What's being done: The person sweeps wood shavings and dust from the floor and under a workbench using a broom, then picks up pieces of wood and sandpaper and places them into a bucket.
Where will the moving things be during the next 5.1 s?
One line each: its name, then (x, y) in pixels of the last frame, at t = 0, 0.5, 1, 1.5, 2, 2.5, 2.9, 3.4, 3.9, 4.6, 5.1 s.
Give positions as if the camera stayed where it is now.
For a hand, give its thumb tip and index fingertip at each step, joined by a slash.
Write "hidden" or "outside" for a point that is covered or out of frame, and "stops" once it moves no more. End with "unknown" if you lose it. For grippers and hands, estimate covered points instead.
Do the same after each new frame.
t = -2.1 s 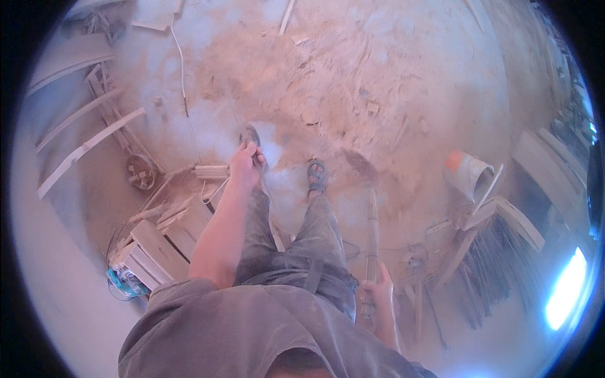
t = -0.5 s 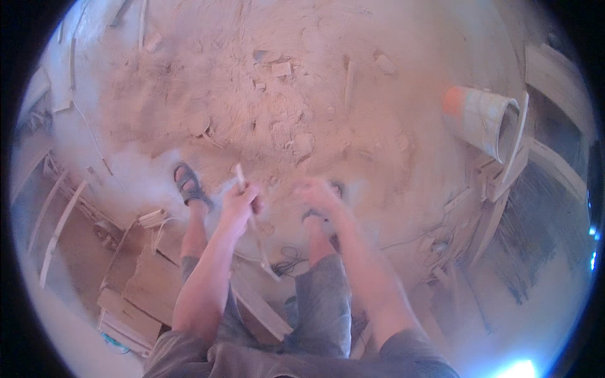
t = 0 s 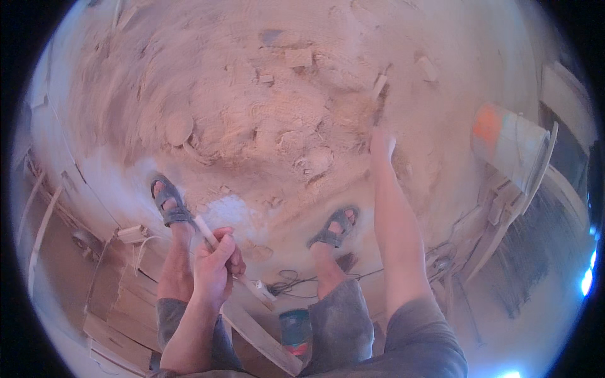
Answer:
thin wooden strip: (232, 260) (259, 263) (251, 254) (201, 255) (183, 274) (134, 255) (140, 247) (163, 269) (185, 268) (233, 274) (227, 265)
thick flat wooden stick: (379, 90) (349, 96) (377, 146) (349, 74) (207, 97) (90, 156) (156, 210) (147, 237) (170, 231) (223, 230) (213, 228)
small dark sanding disc: (273, 38) (273, 38) (293, 56) (313, 78) (190, 119) (76, 215) (101, 250) (120, 240) (141, 240) (166, 238) (184, 236)
medium round sanding disc: (179, 129) (179, 129) (179, 129) (179, 129) (179, 129) (179, 129) (179, 129) (202, 131) (302, 158) (279, 203) (229, 236)
left hand: (227, 235)/(230, 228) (259, 236)/(261, 230) (259, 223)/(259, 220) (198, 224)/(204, 216) (156, 217)/(168, 211) (119, 233)/(125, 229) (135, 230)/(149, 222) (149, 237)/(152, 230) (174, 234)/(177, 221) (225, 244)/(231, 221) (222, 238)/(217, 219)
right hand: (369, 138)/(371, 137) (335, 116)/(350, 114) (381, 156)/(386, 149) (317, 82)/(326, 60) (249, 105)/(255, 77) (87, 202)/(88, 170) (148, 246)/(147, 217) (212, 145)/(212, 117) (307, 155)/(309, 145) (284, 197)/(289, 176) (279, 216)/(273, 194)

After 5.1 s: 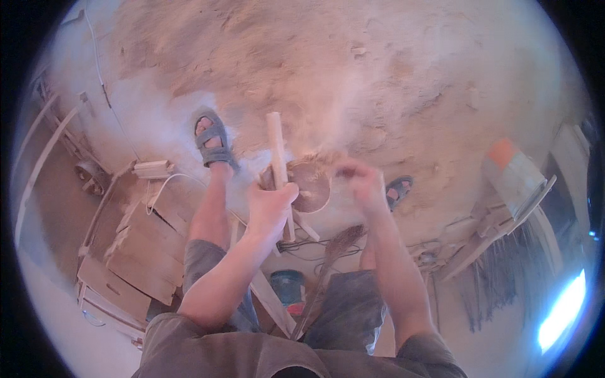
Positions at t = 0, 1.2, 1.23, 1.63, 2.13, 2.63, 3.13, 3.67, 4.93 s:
thin wooden strip: (291, 214) (268, 197) (269, 196) (263, 197) (254, 189) (246, 192) (238, 195) (202, 196) hidden
thick flat wooden stick: (281, 177) (255, 165) (256, 164) (252, 165) (243, 160) (239, 159) (224, 165) (188, 177) (172, 137)
small dark sanding disc: (270, 180) (243, 173) (244, 172) (239, 174) (235, 172) (229, 169) (214, 174) (180, 184) (172, 163)
medium round sanding disc: (306, 186) (289, 170) (291, 169) (286, 168) (275, 159) hidden hidden hidden hidden
large maroon sanding disc: hidden (350, 125) (354, 125) (367, 111) (368, 107) (271, 148) (260, 151) (211, 152) (174, 132)
left hand: (294, 187)/(288, 170) (274, 171)/(262, 152) (273, 169)/(262, 150) (268, 172)/(253, 150) (261, 166)/(250, 152) (255, 164)/(239, 150) (235, 168)/(222, 156) (192, 173)/(188, 168) (174, 152)/(170, 147)
right hand: (339, 177)/(336, 157) (350, 129)/(356, 124) (352, 128)/(357, 125) (378, 113)/(384, 108) (391, 129)/(396, 128) (301, 196)/(287, 187) (341, 73)/(342, 68) (291, 100)/(286, 95) (204, 149)/(207, 126)

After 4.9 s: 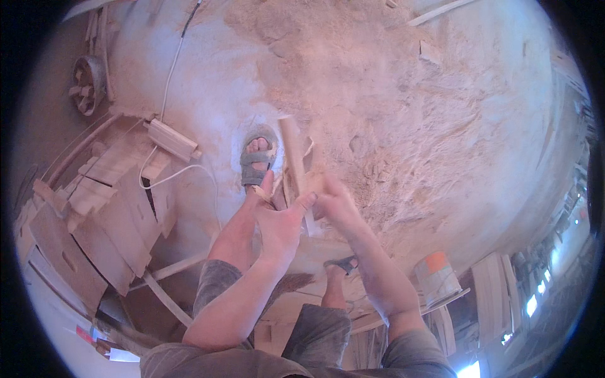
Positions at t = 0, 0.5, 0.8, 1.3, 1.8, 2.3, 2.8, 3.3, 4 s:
thin wooden strip: hidden (258, 209) (249, 208) (229, 203) (234, 202) (226, 195) (215, 191) (197, 184) (200, 178)
thick flat wooden stick: (296, 172) (261, 171) (246, 171) (222, 170) (228, 169) (215, 161) (202, 159) (184, 156) (189, 146)
small dark sanding disc: (281, 194) (244, 187) (229, 189) (205, 188) (209, 186) (198, 181) (189, 182) (175, 180) (180, 171)
large maroon sanding disc: (302, 170) (287, 171) (271, 168) (249, 158) (257, 157) (243, 148) (228, 143) (207, 135) (214, 123)
tan dusty sanding disc: (313, 186) (285, 192) (272, 187) (249, 179) (255, 179) (244, 169) (230, 163) (209, 156) (217, 148)
small tan-backed sanding disc: hidden hidden hidden (366, 137) (345, 141) (350, 138) (339, 118) (294, 107) (295, 75)
torn dark sandpaper disc: hidden hidden hidden hidden hidden hidden hidden (306, 74) (305, 45)
left hand: (304, 194)/(274, 171) (272, 181)/(246, 166) (256, 179)/(237, 169) (230, 173)/(210, 164) (235, 175)/(213, 164) (221, 165)/(203, 164) (205, 166)/(188, 164) (188, 157)/(182, 160) (197, 150)/(188, 149)
right hand: (312, 199)/(311, 174) (335, 139)/(344, 123) (357, 136)/(368, 129) (352, 138)/(369, 121) (331, 146)/(346, 129) (346, 142)/(347, 131) (344, 127)/(343, 114) (294, 100)/(297, 90) (299, 69)/(299, 56)

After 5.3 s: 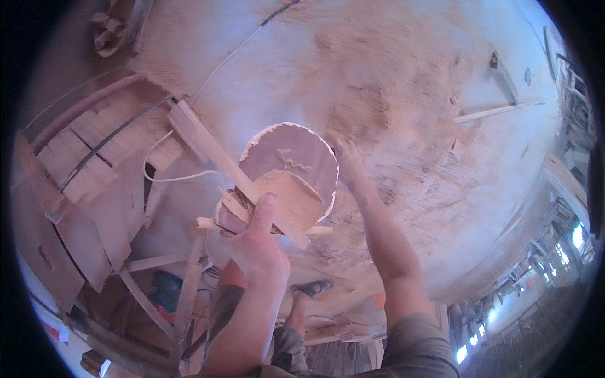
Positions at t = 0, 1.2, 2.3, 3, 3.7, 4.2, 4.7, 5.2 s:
thin wooden strip: (265, 228) (241, 213) (250, 223) hidden hidden hidden hidden (325, 238)
thick flat wooden stick: (251, 192) (231, 176) (238, 185) (342, 199) (307, 173) (318, 176) (296, 168) (310, 148)
small dark sanding disc: (233, 214) (214, 201) (227, 212) hidden hidden hidden hidden hidden
large maroon sanding disc: (288, 173) (265, 155) (269, 167) (353, 201) (339, 196) (345, 209) (326, 214) (344, 196)
tan dusty sanding disc: (287, 201) (268, 184) (274, 195) hidden hidden hidden hidden hidden
small tan-backed sanding disc: (337, 149) (340, 100) (369, 131) (349, 215) (345, 221) (345, 230) (322, 226) (338, 214)
torn dark sandpaper disc: hidden (347, 88) (363, 108) (347, 194) (317, 194) (319, 203) (303, 196) (312, 183)
left hand: (265, 198)/(242, 189) (243, 184)/(224, 178) (257, 194)/(238, 184) (358, 240)/(327, 198) (333, 223)/(305, 197) (336, 228)/(317, 205) (314, 230)/(299, 213) (331, 218)/(315, 192)
right hand: (331, 155)/(330, 146) (342, 94)/(353, 79) (369, 144)/(366, 129) (350, 226)/(346, 209) (356, 155)/(380, 132) (439, 157)/(452, 149) (370, 166)/(381, 153) (379, 160)/(385, 155)

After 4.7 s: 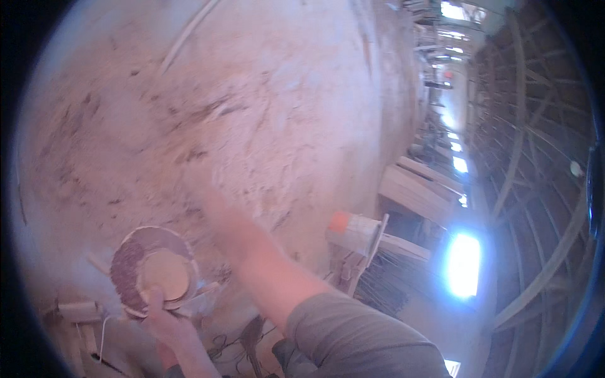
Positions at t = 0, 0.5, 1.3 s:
thick flat wooden stick: (104, 266) (75, 263) (167, 241)
large maroon sanding disc: (158, 265) (132, 251) (212, 245)
small tan-backed sanding disc: (165, 275) (143, 267) (229, 258)
torn dark sandpaper disc: (135, 270) (109, 269) (193, 253)
left hand: (155, 289)/(148, 282) (131, 282)/(119, 271) (216, 267)/(189, 256)
right hand: (173, 178)/(169, 160) (178, 163)/(181, 153) (191, 156)/(198, 152)

